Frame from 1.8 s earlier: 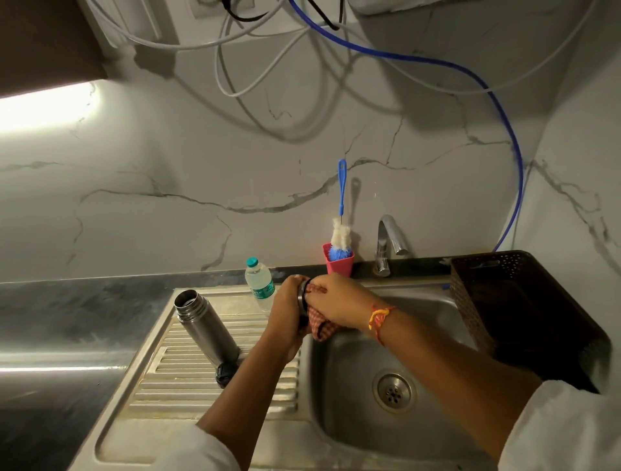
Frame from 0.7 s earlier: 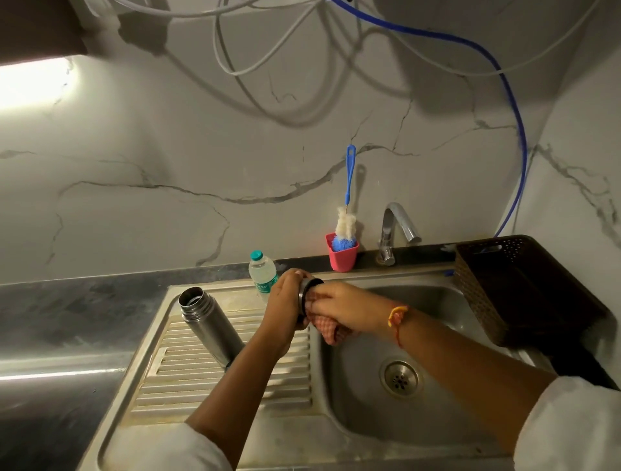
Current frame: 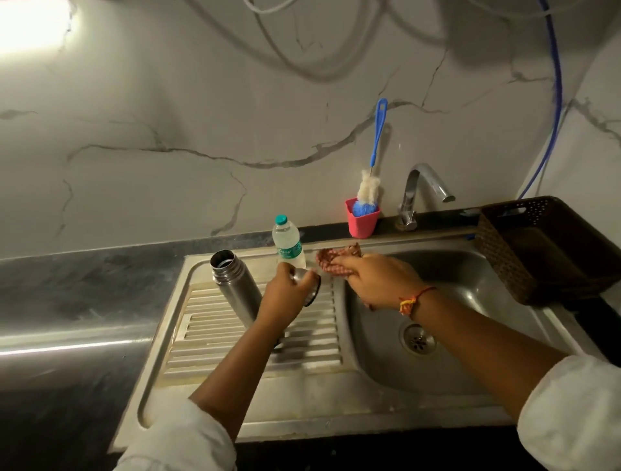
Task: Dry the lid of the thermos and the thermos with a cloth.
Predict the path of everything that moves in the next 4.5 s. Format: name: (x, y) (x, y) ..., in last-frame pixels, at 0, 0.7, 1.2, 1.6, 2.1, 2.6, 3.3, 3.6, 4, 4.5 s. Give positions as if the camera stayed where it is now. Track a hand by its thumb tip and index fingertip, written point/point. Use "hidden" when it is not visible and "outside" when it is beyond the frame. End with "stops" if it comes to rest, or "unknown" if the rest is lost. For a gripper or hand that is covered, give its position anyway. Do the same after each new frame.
steel thermos cup lid: (306, 286) (307, 328) stops
black thermos stopper: (278, 341) (278, 341) (268, 337) (268, 334) (353, 278) (428, 244) (401, 205) (394, 208) (385, 211) (394, 203)
red checked cloth: (340, 260) (324, 311) (317, 313) (332, 313) (381, 267) (439, 220) (451, 243) (434, 236) (428, 235) (423, 197)
left hand: (315, 274)/(303, 275) (317, 334)/(303, 315) (287, 344)/(259, 334) (281, 341)/(265, 332) (357, 281)/(342, 273) (440, 249)/(423, 229) (387, 207)/(389, 201) (382, 213)/(390, 208) (388, 218)/(378, 206) (404, 217)/(389, 195)
right hand: (343, 272)/(327, 259) (325, 313)/(310, 292) (318, 313)/(304, 297) (332, 312)/(317, 301) (383, 268)/(369, 253) (444, 237)/(427, 215) (441, 206)/(426, 200) (433, 206)/(415, 210) (415, 219)/(404, 215) (422, 214)/(413, 200)

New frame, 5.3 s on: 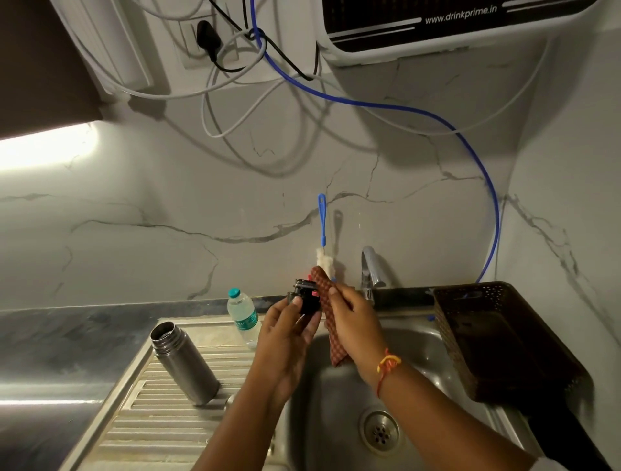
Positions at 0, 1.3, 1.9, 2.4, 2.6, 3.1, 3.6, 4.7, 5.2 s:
black thermos stopper: (306, 295) (282, 293) (297, 298) (293, 297) (281, 288) (281, 299) (281, 300) (296, 321) (292, 300)
red checked cloth: (328, 313) (312, 292) (313, 280) (320, 271) (307, 269) (296, 278) (295, 275) (296, 302) (329, 321)
left hand: (302, 302)/(302, 297) (274, 280)/(286, 286) (283, 281)/(301, 289) (299, 290)/(294, 289) (268, 277)/(292, 281) (262, 282)/(289, 289) (268, 288)/(293, 288) (287, 295)/(300, 298) (289, 296)/(290, 285)
right hand: (331, 286)/(322, 281) (315, 300)/(312, 284) (305, 300)/(305, 277) (318, 284)/(318, 266) (303, 288)/(303, 266) (294, 297)/(293, 277) (296, 296)/(293, 275) (305, 304)/(294, 293) (319, 293)/(317, 279)

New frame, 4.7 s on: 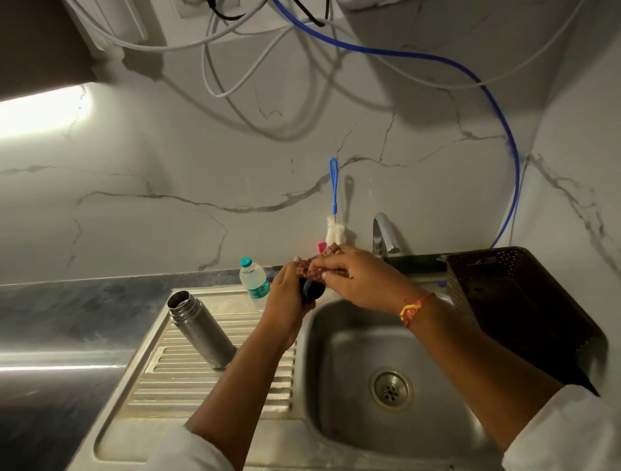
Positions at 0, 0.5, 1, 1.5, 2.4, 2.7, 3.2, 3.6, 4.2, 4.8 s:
black thermos stopper: (311, 287) (307, 267) (315, 289) (309, 291) (316, 284) (304, 282) (316, 283) (319, 288) (308, 267) (317, 281)
red checked cloth: (311, 268) (344, 286) (338, 282) (321, 267) (321, 256) (318, 263) (336, 276) (352, 296) (334, 306) (349, 295)
left hand: (301, 262)/(314, 265) (304, 263)/(304, 253) (307, 273)/(316, 283) (302, 270)/(317, 273) (303, 281)/(313, 276) (293, 275)/(305, 273) (303, 284)/(311, 277) (310, 290)/(314, 281) (311, 279)/(304, 268) (312, 290)/(309, 279)
right hand: (321, 270)/(309, 260) (334, 259)/(331, 245) (330, 270)/(330, 249) (318, 283)/(314, 264) (324, 266)/(315, 253) (317, 282)/(310, 264) (329, 270)/(324, 257) (332, 258)/(327, 264) (331, 266)/(324, 275) (337, 260)/(333, 267)

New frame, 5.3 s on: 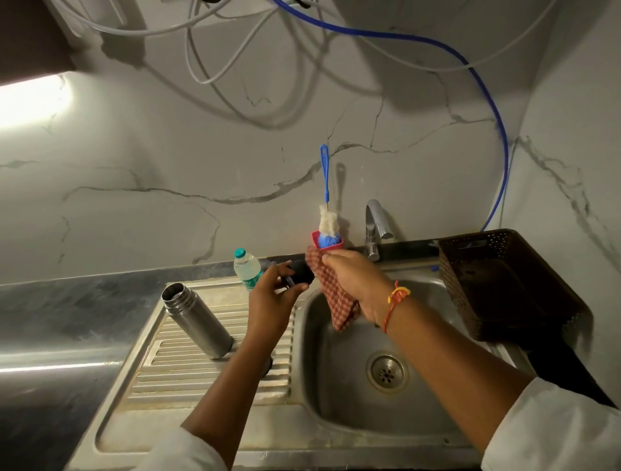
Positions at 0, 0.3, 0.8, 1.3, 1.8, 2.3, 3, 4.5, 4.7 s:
steel thermos bottle: (198, 321) (198, 321) (198, 321) (198, 321) (198, 321) (196, 318) (333, 324) (337, 288) (342, 289)
black thermos stopper: (284, 278) (284, 287) (223, 337) (215, 370) stops
red checked cloth: (335, 290) (332, 294) (279, 339) (265, 341) (250, 334) (255, 315) (346, 296) (363, 284) (389, 265)
left hand: (304, 286)/(294, 273) (291, 296)/(270, 275) (239, 344)/(222, 327) (229, 381)/(214, 362) (218, 361)/(191, 348) (209, 311)/(186, 299) (309, 278)/(328, 304) (338, 269)/(345, 284) (347, 271)/(347, 287)
right hand: (326, 254)/(323, 265) (325, 265)/(317, 266) (264, 312)/(263, 312) (251, 339)/(257, 326) (249, 329)/(246, 320) (257, 314)/(262, 304) (343, 296)/(345, 295) (359, 283)/(378, 252) (393, 268)/(390, 256)

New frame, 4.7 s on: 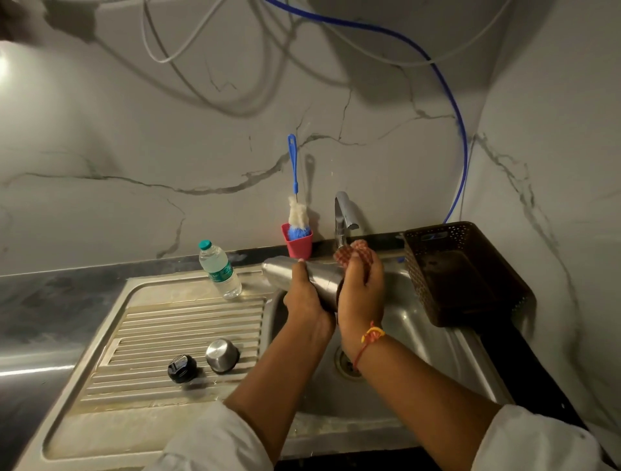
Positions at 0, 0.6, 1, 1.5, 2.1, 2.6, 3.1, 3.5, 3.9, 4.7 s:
steel thermos bottle: (309, 280) (305, 269) (312, 276) (330, 267) (309, 280) (301, 276) (298, 273) (298, 281) (307, 298) (285, 273)
red checked cloth: (352, 254) (328, 271) (348, 284) (341, 256) (318, 260) (317, 251) (306, 254) (313, 240) (351, 256) (321, 228)
left hand: (313, 261)/(313, 278) (320, 252)/(320, 268) (314, 256)/(321, 267) (318, 259)/(327, 263) (295, 266)/(302, 274) (295, 271)/(306, 277) (296, 268)/(301, 270) (322, 313)/(298, 286) (300, 322)/(287, 281) (308, 308)/(291, 280)
right hand: (356, 256)/(353, 245) (328, 281)/(329, 255) (339, 254)/(327, 267) (328, 257)/(343, 244) (313, 262)/(320, 247) (314, 252)/(308, 245) (305, 257)/(309, 240) (304, 242)/(311, 236) (282, 270)/(296, 272) (319, 221)/(307, 218)

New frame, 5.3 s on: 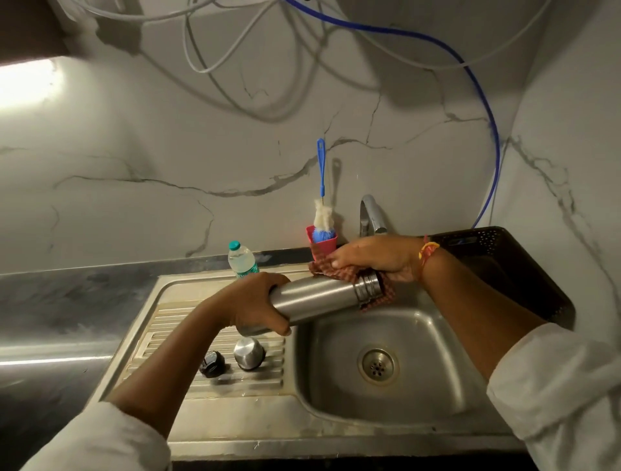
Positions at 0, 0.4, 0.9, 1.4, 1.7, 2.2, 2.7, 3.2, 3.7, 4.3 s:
steel thermos bottle: (310, 299) (307, 271) (315, 284) (311, 289) (311, 293) (315, 300) (300, 297) (288, 294) (290, 304) (288, 300)
red checked cloth: (350, 276) (346, 234) (350, 205) (330, 242) (379, 287) (353, 228) (369, 282) (368, 283) (369, 282) (361, 293)
left hand: (291, 328)/(294, 292) (289, 294)/(279, 255) (323, 323)/(304, 281) (307, 320)/(294, 278) (301, 320)/(290, 277) (330, 334)/(312, 296) (293, 326)/(282, 282) (293, 332)/(277, 289) (292, 333)/(284, 285) (316, 311)/(309, 261)
right hand: (331, 262)/(326, 264) (349, 224)/(344, 235) (355, 209)/(348, 206) (332, 239)/(338, 247) (338, 249)/(343, 263) (355, 230)/(349, 218) (340, 245)/(337, 263) (359, 243)/(351, 265) (354, 245)/(349, 253) (333, 263)/(324, 261)

